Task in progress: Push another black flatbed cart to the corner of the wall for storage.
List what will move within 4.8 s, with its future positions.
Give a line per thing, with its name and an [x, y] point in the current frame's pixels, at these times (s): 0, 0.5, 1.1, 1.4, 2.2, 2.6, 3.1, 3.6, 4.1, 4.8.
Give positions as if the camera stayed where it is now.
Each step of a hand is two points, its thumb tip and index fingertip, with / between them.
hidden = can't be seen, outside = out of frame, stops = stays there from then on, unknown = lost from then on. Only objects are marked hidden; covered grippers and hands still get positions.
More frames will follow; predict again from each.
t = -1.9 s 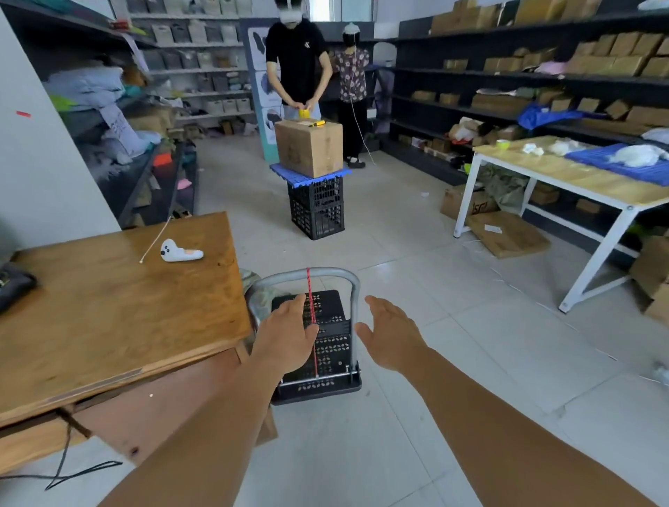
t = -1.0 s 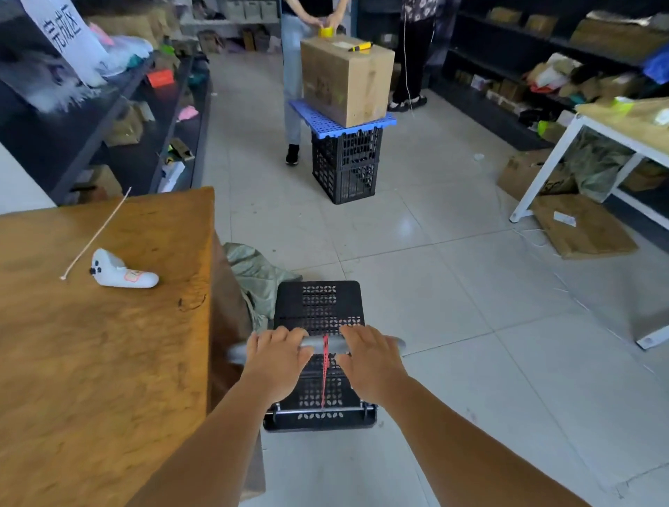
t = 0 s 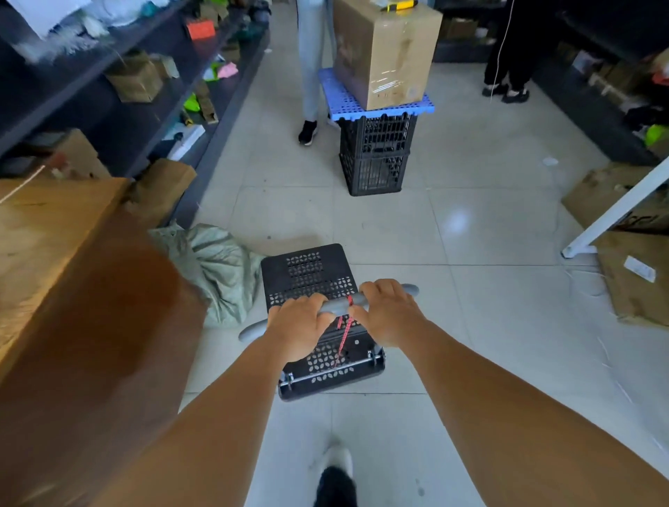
black perforated flatbed cart: [324, 314] [340, 265] [348, 267] [358, 277] [405, 328] [419, 347] [438, 399] [453, 485] outside outside
left hand: [329, 309]/[320, 309] [376, 238]/[369, 235] [398, 233]/[385, 231] [422, 253]/[405, 251] [554, 360]/[527, 347] [599, 355]/[566, 352] [639, 371]/[608, 377] outside/[654, 490] outside outside
right hand: [351, 304]/[360, 286] [395, 233]/[397, 225] [413, 226]/[413, 223] [437, 244]/[435, 239] [569, 338]/[550, 323] [601, 333]/[571, 319] [625, 350]/[590, 342] [656, 446]/[610, 436] outside outside

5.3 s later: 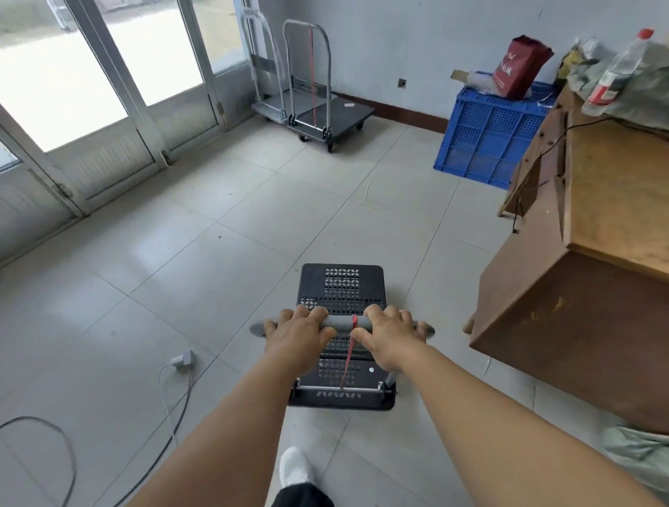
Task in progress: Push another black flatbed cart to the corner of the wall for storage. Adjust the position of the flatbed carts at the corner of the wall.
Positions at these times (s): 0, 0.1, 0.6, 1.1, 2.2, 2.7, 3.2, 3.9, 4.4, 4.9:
black perforated flatbed cart: [342, 329] [334, 301] [320, 207] [332, 144] [350, 73] [363, 58] [372, 47] [372, 33] [381, 120] [381, 120]
left hand: [331, 324]/[325, 317] [324, 296]/[320, 292] [311, 200]/[310, 200] [322, 139]/[320, 142] [345, 68]/[344, 71] [359, 53]/[360, 55] [369, 42]/[370, 44] [362, 24]/[364, 21] [314, 2]/outside outside
right hand: [353, 326]/[367, 319] [345, 298]/[358, 293] [327, 201]/[339, 203] [334, 141]/[343, 145] [353, 68]/[359, 74] [368, 51]/[374, 56] [376, 41]/[382, 46] [370, 26]/[377, 29] [323, 4]/[328, 6] outside

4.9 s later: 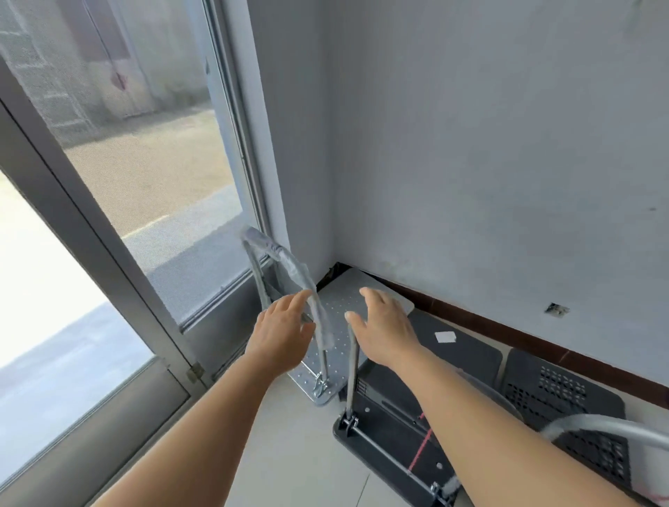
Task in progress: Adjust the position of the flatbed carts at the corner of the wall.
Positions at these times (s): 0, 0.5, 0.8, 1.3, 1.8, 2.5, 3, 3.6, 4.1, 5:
silver metal flatbed cart: [329, 329] [329, 329] [329, 329] [321, 321] [326, 326] [327, 327] [326, 319] stops
black solid-deck flatbed cart: [423, 408] [423, 408] [423, 408] [423, 408] [423, 408] [423, 408] [423, 408] [423, 408] [423, 408] [426, 390]
left hand: [313, 317]/[310, 284] [257, 251]/[254, 228] [254, 244]/[255, 224] [260, 236]/[267, 228] [263, 252]/[263, 248] [276, 251]/[273, 249] [285, 232]/[284, 230] [293, 226]/[292, 225] [301, 226]/[303, 209] [407, 338]/[418, 319]
right hand: [350, 308]/[361, 286] [284, 254]/[295, 238] [279, 252]/[290, 238] [277, 251]/[289, 244] [277, 258]/[291, 261] [294, 254]/[308, 258] [303, 238]/[315, 241] [312, 232]/[325, 234] [312, 233]/[333, 226] [448, 361]/[477, 351]

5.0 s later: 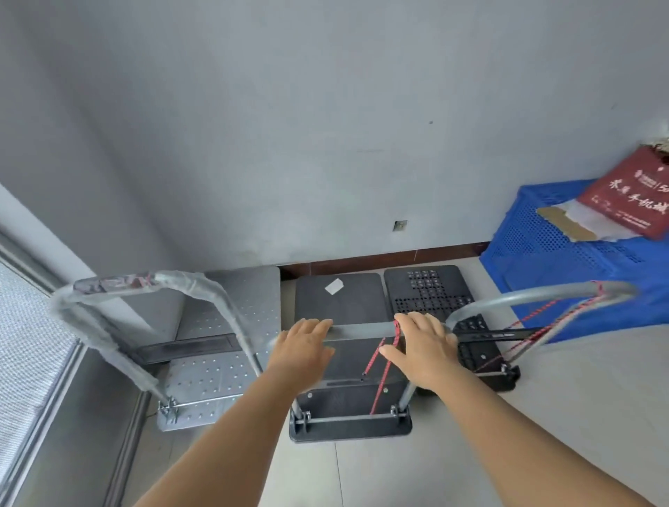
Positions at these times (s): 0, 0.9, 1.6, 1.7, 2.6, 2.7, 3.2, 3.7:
black perforated flatbed cart: [460, 322] [460, 322] [460, 322] [460, 322] [460, 322] [460, 322] [576, 292] [553, 280]
black solid-deck flatbed cart: [347, 350] [333, 335] [330, 329] stops
left hand: [332, 342]/[330, 313] [303, 296]/[304, 297] [309, 277]/[304, 272] [320, 283]/[308, 265] [534, 315]/[506, 276] [553, 309]/[528, 272] [569, 292]/[550, 280] [537, 283]/[526, 283]
right hand: [380, 341]/[394, 312] [359, 294]/[373, 293] [358, 273]/[370, 272] [359, 276]/[370, 272] [557, 308]/[561, 272] [578, 305]/[583, 271] [616, 290]/[605, 278] [581, 279]/[574, 275]

